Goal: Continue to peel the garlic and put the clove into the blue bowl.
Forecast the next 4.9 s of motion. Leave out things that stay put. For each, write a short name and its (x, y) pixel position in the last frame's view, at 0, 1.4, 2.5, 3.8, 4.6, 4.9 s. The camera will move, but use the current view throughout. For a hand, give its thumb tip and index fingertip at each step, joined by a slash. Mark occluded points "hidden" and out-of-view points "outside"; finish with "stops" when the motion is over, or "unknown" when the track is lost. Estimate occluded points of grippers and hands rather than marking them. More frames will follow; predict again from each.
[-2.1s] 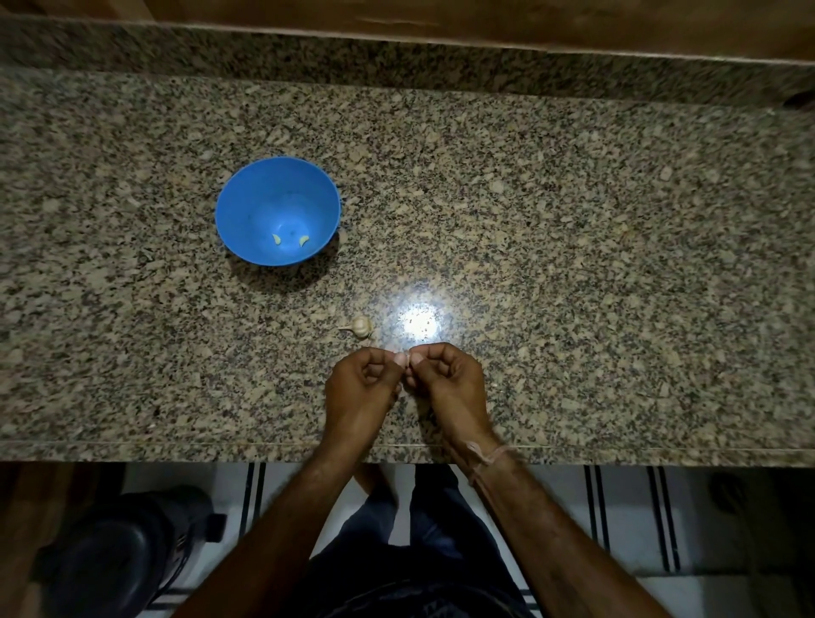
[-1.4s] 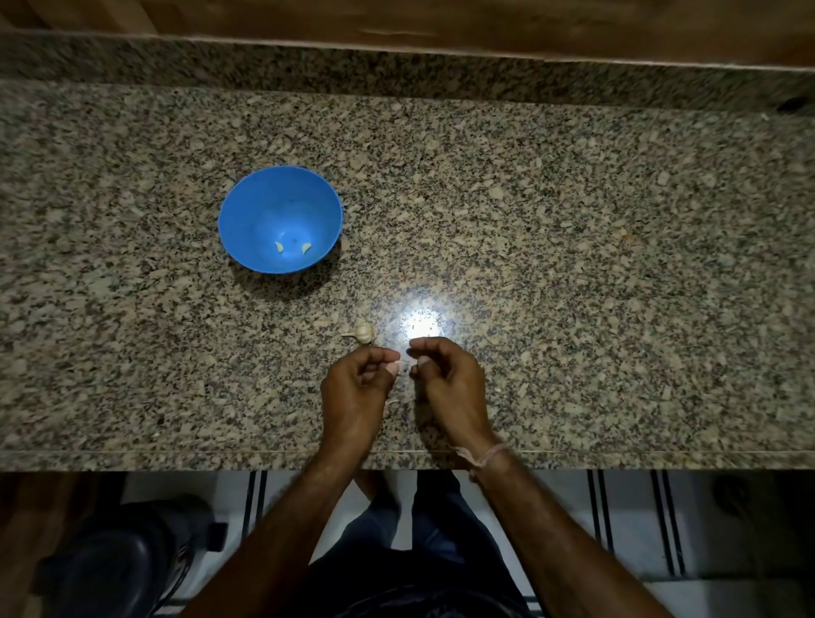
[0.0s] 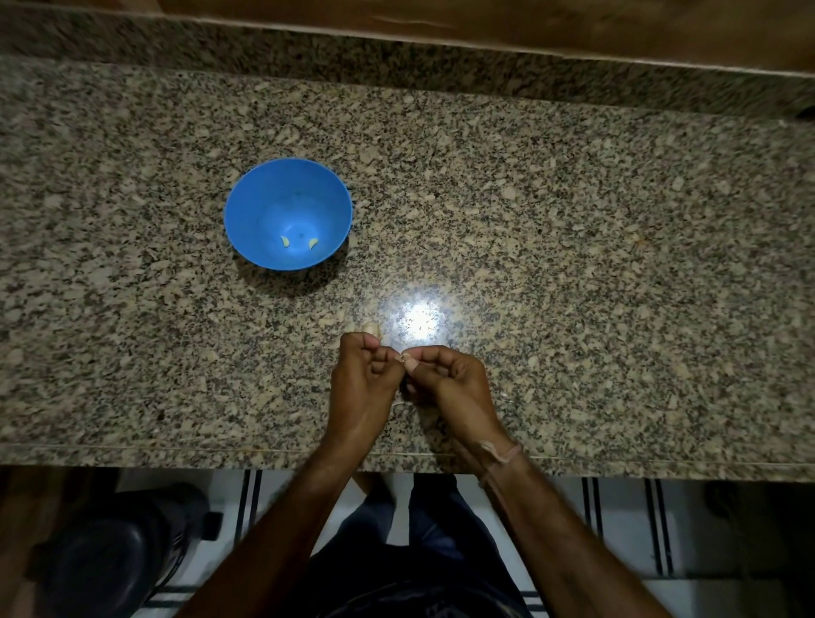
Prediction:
left hand: (399, 360)/(380, 346) (403, 354)/(404, 355) (393, 355)/(394, 359) (398, 350)/(405, 370) (404, 344)/(411, 383) (410, 358)/(417, 360)
right hand: (405, 364)/(402, 360) (420, 354)/(417, 375) (413, 360)/(409, 372) (415, 348)/(420, 374) (420, 351)/(423, 380) (425, 348)/(436, 383)

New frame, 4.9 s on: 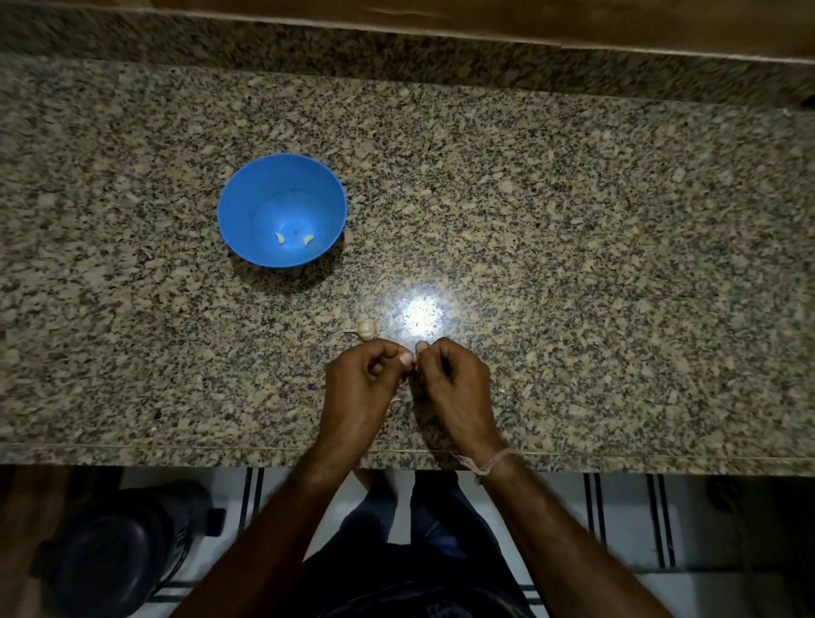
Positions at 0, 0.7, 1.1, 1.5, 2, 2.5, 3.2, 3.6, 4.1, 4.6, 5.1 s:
garlic skin pieces: hidden hidden hidden hidden hidden hidden hidden (413, 357) (413, 332) stops
right hand: (422, 345)/(433, 379) (420, 342)/(417, 377) (420, 338)/(418, 370) (417, 354)/(419, 378) (419, 344)/(424, 368) (413, 358)/(409, 359) (413, 357)/(412, 363) (425, 350)/(420, 354) (415, 357)/(408, 349) (419, 360)/(413, 350) (420, 367)/(415, 352)

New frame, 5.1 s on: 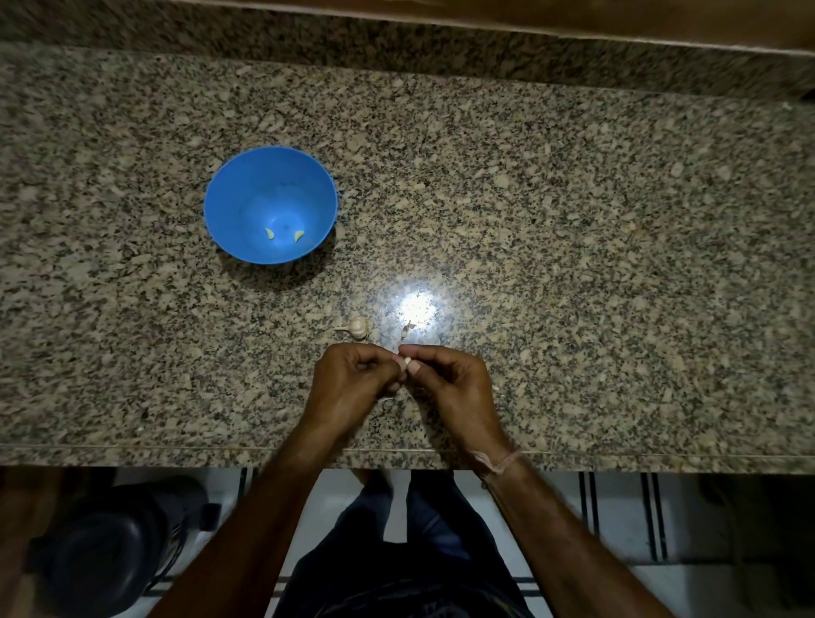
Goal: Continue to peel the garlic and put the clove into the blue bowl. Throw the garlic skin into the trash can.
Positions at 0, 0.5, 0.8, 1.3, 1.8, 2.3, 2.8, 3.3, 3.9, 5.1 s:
garlic clove: (405, 362) (405, 358) (408, 355) (417, 349) (378, 362) (355, 367) (333, 371) stops
garlic skin pieces: (405, 330) (405, 330) (405, 330) (405, 330) (405, 330) (405, 330) (405, 330) (405, 330) (401, 318) (341, 394)
left hand: (399, 364)/(405, 364) (401, 360)/(407, 365) (401, 358)/(404, 365) (379, 348)/(389, 356) (373, 360)/(377, 359) (372, 404)/(367, 385) (407, 392)/(397, 368) (408, 378)/(415, 379) (376, 384)/(391, 387) (328, 415)/(330, 420)
right hand: (413, 366)/(407, 351) (409, 364)/(403, 346) (421, 350)/(411, 347) (424, 349)/(419, 348) (409, 370)/(400, 351) (480, 391)/(477, 361) (446, 370)/(431, 348) (464, 367)/(452, 348) (426, 339)/(405, 312) (341, 406)/(343, 413)

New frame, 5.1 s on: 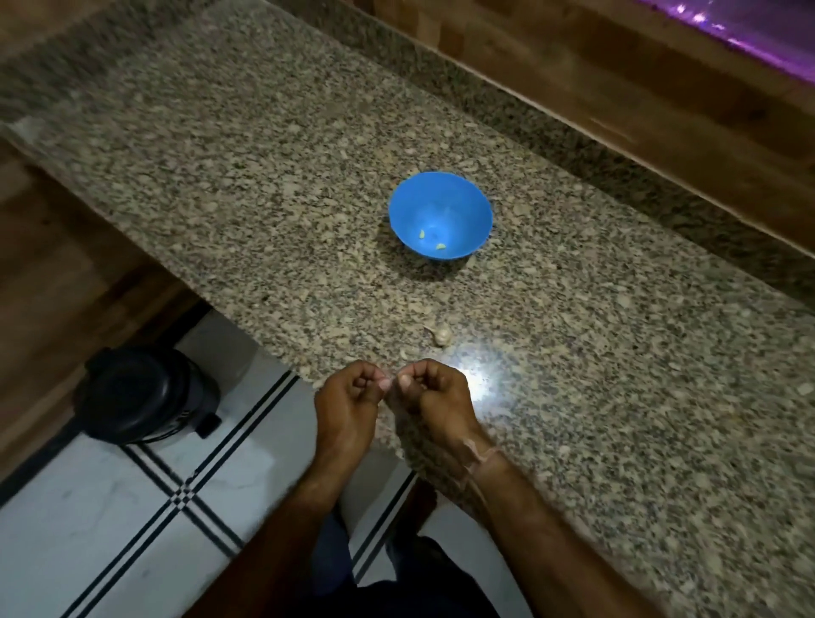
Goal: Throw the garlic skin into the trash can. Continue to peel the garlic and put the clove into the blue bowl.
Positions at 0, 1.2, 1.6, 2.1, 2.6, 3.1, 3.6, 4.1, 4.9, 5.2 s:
garlic clove: (405, 354) (405, 354) (405, 354) (405, 354) (405, 354) (405, 354) (405, 354) (405, 354) (426, 233) (425, 233)
garlic skin pieces: (399, 376) outside (121, 384) (147, 390) hidden hidden hidden hidden hidden hidden
left hand: (384, 381)/(385, 384) outside (65, 401)/(64, 405) (112, 397)/(112, 400) (99, 381)/(97, 399) outside (225, 368)/(233, 338) (386, 362)/(404, 343) (424, 227)/(426, 222) (436, 289)/(443, 277)
right hand: (399, 380)/(397, 386) outside (101, 390)/(93, 387) (136, 389)/(125, 384) (72, 366)/(86, 380) (15, 353)/(2, 354) (252, 371)/(251, 358) (448, 368)/(453, 349) (451, 350)/(466, 318) (450, 351)/(466, 318)

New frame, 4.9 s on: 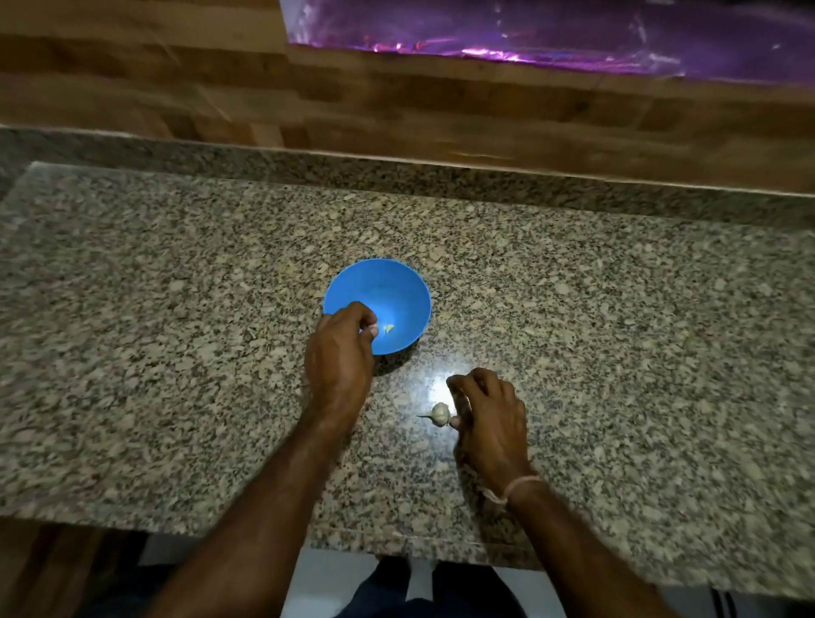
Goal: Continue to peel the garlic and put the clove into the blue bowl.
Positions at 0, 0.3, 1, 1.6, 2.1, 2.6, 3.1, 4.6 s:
garlic bulb with stem: (441, 414) (441, 414) (462, 416) (502, 428) (485, 436) (439, 412) stops
garlic clove: hidden hidden hidden hidden (498, 435) (482, 433) (465, 445) (470, 461)
left hand: (370, 329)/(370, 325) (417, 386)/(417, 371) (455, 415)/(463, 399) (498, 426)/(503, 411) (482, 435)/(488, 424) (445, 417)/(442, 394) (457, 444)/(462, 446) (454, 486)/(438, 444)
right hand: (454, 421)/(451, 385) (454, 424)/(451, 385) (475, 423)/(471, 403) (506, 433)/(513, 425) (497, 437)/(498, 438) (483, 432)/(487, 434) (467, 450)/(467, 446) (471, 458)/(477, 463)

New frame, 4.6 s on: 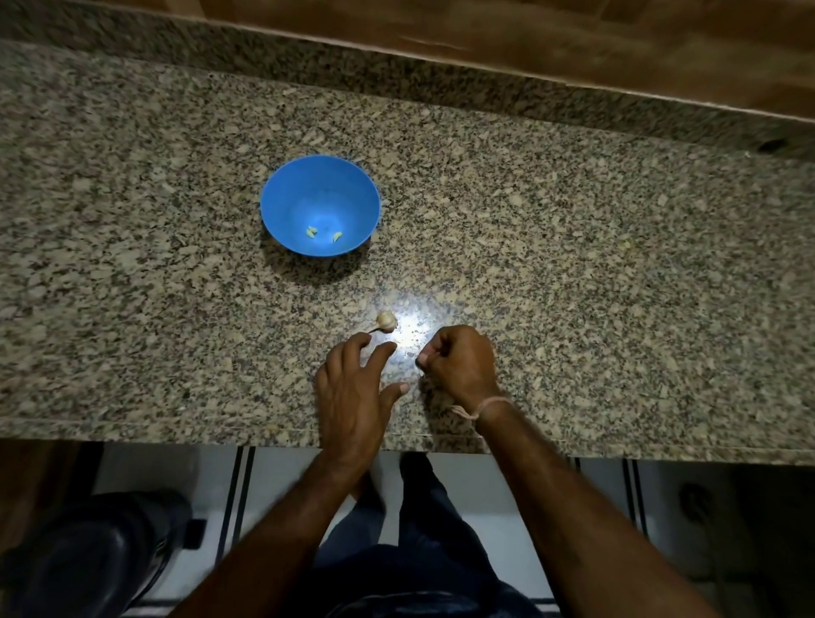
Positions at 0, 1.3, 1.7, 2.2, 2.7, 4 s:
garlic clove: (419, 363) (425, 354) (427, 352) (429, 353) (428, 356) (429, 340)
left hand: (403, 386)/(388, 348) (418, 355)/(425, 352) (420, 353)/(427, 348) (422, 350)/(426, 345) (423, 357)/(426, 359) (424, 337)/(431, 358)
right hand: (420, 360)/(426, 363) (424, 348)/(422, 360) (431, 347)/(425, 358) (435, 340)/(433, 360) (431, 345)/(436, 368) (432, 333)/(433, 363)

